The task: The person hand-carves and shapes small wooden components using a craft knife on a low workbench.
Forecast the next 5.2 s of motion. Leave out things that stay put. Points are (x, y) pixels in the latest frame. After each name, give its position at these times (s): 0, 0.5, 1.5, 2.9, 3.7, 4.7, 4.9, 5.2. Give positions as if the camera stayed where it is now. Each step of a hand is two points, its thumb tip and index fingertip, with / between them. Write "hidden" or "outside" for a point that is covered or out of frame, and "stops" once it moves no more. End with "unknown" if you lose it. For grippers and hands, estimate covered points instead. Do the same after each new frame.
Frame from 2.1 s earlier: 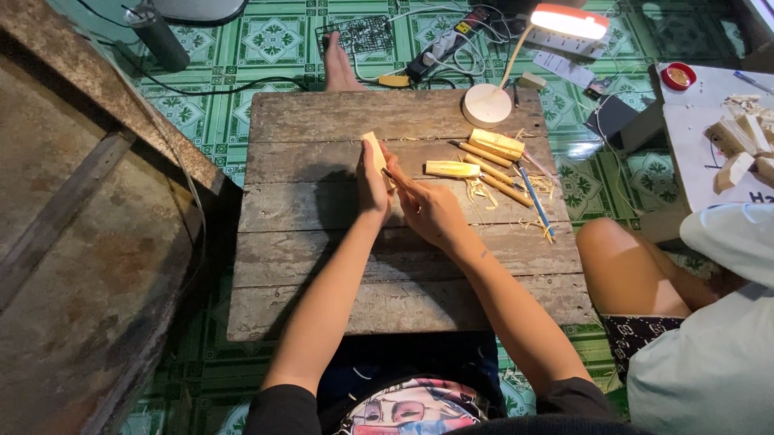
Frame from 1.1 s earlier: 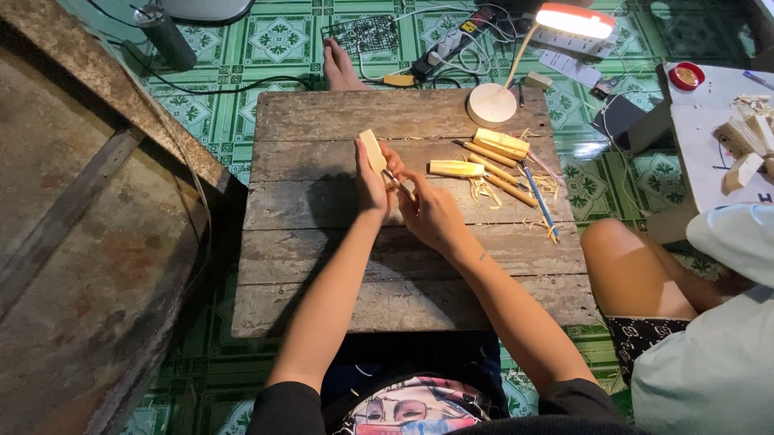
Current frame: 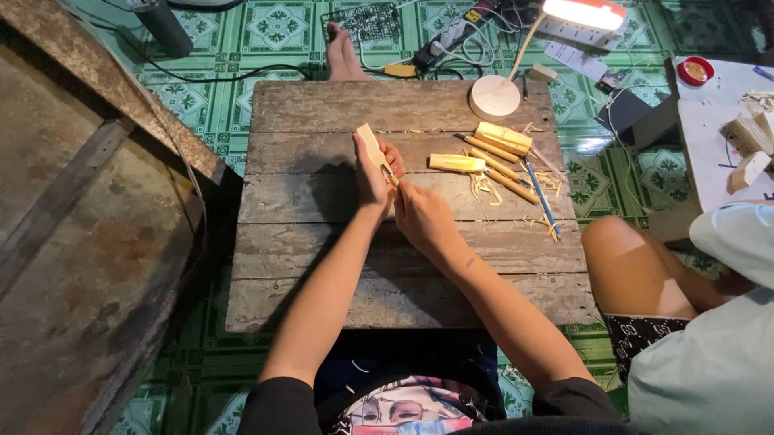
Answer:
wooden-handled carving knife: (393, 180) (393, 179) (400, 179) (383, 172) (386, 170) (388, 166) stops
left hand: (349, 132)/(382, 147) (350, 134)/(382, 151) (402, 143)/(393, 143) (352, 126)/(381, 143) (358, 129)/(385, 148) (362, 130)/(390, 149) stops
right hand: (394, 194)/(401, 196) (393, 194)/(401, 196) (397, 187)/(405, 186) (396, 212)/(385, 170) stops

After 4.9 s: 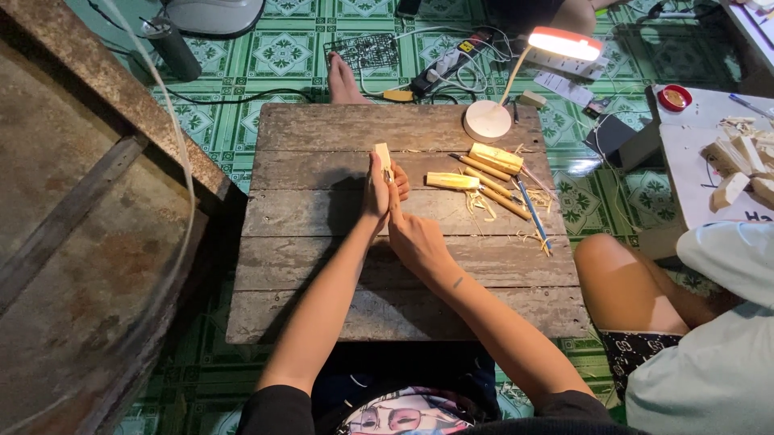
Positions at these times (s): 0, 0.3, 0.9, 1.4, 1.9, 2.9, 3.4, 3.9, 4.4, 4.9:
left hand: (367, 149)/(393, 168) (370, 148)/(396, 167) (371, 149)/(395, 170) (370, 146)/(396, 164) (372, 150)/(395, 167) (382, 151)/(404, 173) (380, 155)/(399, 163) (387, 150)/(405, 166) (388, 154)/(409, 170) (386, 153)/(403, 160)
right hand: (399, 225)/(393, 179) (397, 227)/(389, 183) (400, 224)/(393, 178) (395, 213)/(390, 175) (398, 211)/(392, 173) (409, 210)/(393, 174) (399, 210)/(392, 172) (405, 201)/(397, 169) (404, 207)/(396, 166) (399, 207)/(394, 168)

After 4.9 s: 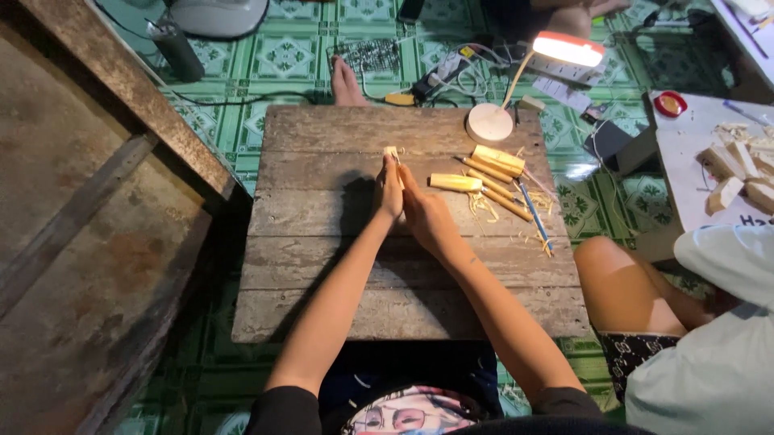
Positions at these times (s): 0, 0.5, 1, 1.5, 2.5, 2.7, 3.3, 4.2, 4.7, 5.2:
pale rectangular wooden block: (392, 155) (396, 156) (394, 156) (409, 166) (405, 168) (405, 169) (406, 167) (431, 182) (432, 181) (423, 186)
wooden-handled carving knife: (400, 174) (405, 180) (404, 180) (427, 163) (414, 174) (413, 175) (415, 174) (464, 171) (474, 165) (484, 162)
left hand: (391, 151)/(408, 158) (396, 151)/(413, 162) (394, 148)/(410, 157) (403, 158)/(422, 185) (403, 153)/(418, 164) (405, 154)/(422, 168) (407, 151)/(419, 157) (430, 164)/(437, 191) (433, 166)/(439, 192) (423, 163)/(435, 189)
right hand: (404, 204)/(401, 165) (410, 192)/(401, 161) (410, 188)/(401, 158) (425, 183)/(425, 144) (420, 193)/(417, 161) (421, 198)/(418, 160) (417, 196)/(413, 160) (442, 169)/(442, 159) (446, 168)/(446, 165) (459, 161)/(458, 161)

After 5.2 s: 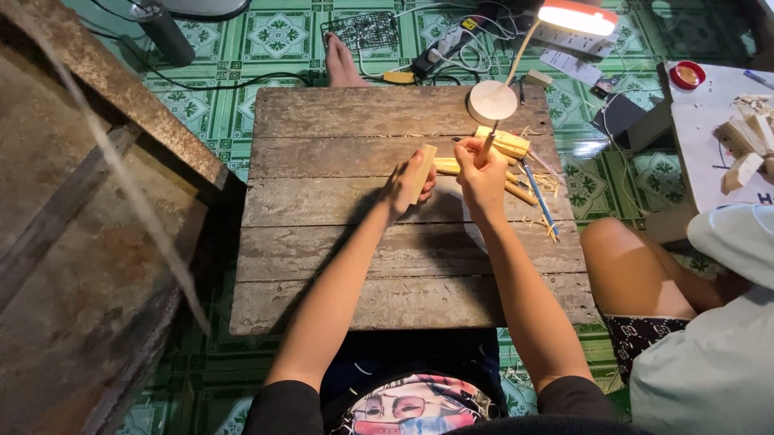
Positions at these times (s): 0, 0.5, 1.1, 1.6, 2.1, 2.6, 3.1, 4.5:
pale rectangular wooden block: (422, 173) (395, 154) (241, 56) (399, 159) (406, 182) (439, 185) (438, 194) (435, 194)
wooden-handled carving knife: (486, 146) (475, 155) (443, 162) (451, 155) (454, 218) (466, 233) (465, 234) (448, 224)
left hand: (421, 149)/(435, 175) (380, 131)/(408, 146) (204, 20)/(258, 4) (398, 156)/(402, 152) (396, 156)/(405, 143) (424, 172)/(418, 163) (417, 192)/(423, 172) (437, 223)/(433, 173)
right hand: (459, 146)/(459, 146) (448, 154)/(453, 154) (443, 173)/(436, 152) (453, 163)/(447, 151) (457, 225)/(448, 218) (477, 248)/(465, 231) (477, 250)/(466, 229) (455, 251)/(452, 216)

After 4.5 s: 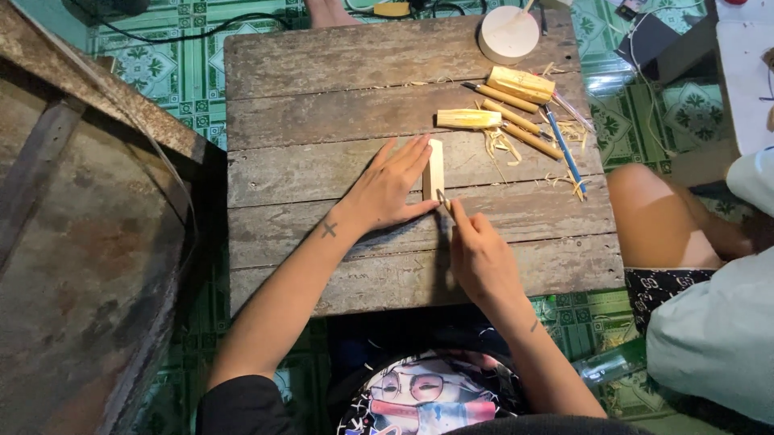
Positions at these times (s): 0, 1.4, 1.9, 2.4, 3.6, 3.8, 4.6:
wooden-handled carving knife: (449, 207) (439, 205) (439, 196) (438, 193) (439, 167) (437, 165) (436, 153)
left hand: (436, 204)/(430, 146) (435, 203)/(427, 147) (432, 203)/(427, 149) (428, 203)/(427, 148) (423, 202)/(427, 148) stops
right hand: (457, 237)/(453, 199) (449, 246)/(446, 195) (446, 237)/(447, 187) (445, 232)/(445, 184) (440, 201)/(447, 157) (435, 201)/(446, 155) (440, 185)/(444, 139)

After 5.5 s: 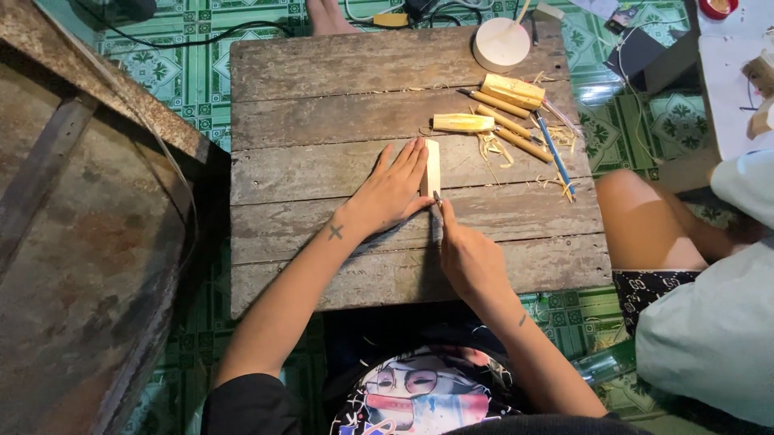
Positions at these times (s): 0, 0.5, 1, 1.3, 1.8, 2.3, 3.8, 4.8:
wooden-handled carving knife: (440, 207) (437, 203) (437, 201) (436, 196) (436, 178) (434, 170) (438, 201) (436, 195)
right hand: (449, 242)/(446, 199) (446, 243)/(444, 195) (440, 241)/(445, 193) (441, 235)/(447, 185) (442, 211)/(446, 170) (439, 203)/(443, 160) (449, 236)/(444, 193) (446, 230)/(444, 184)

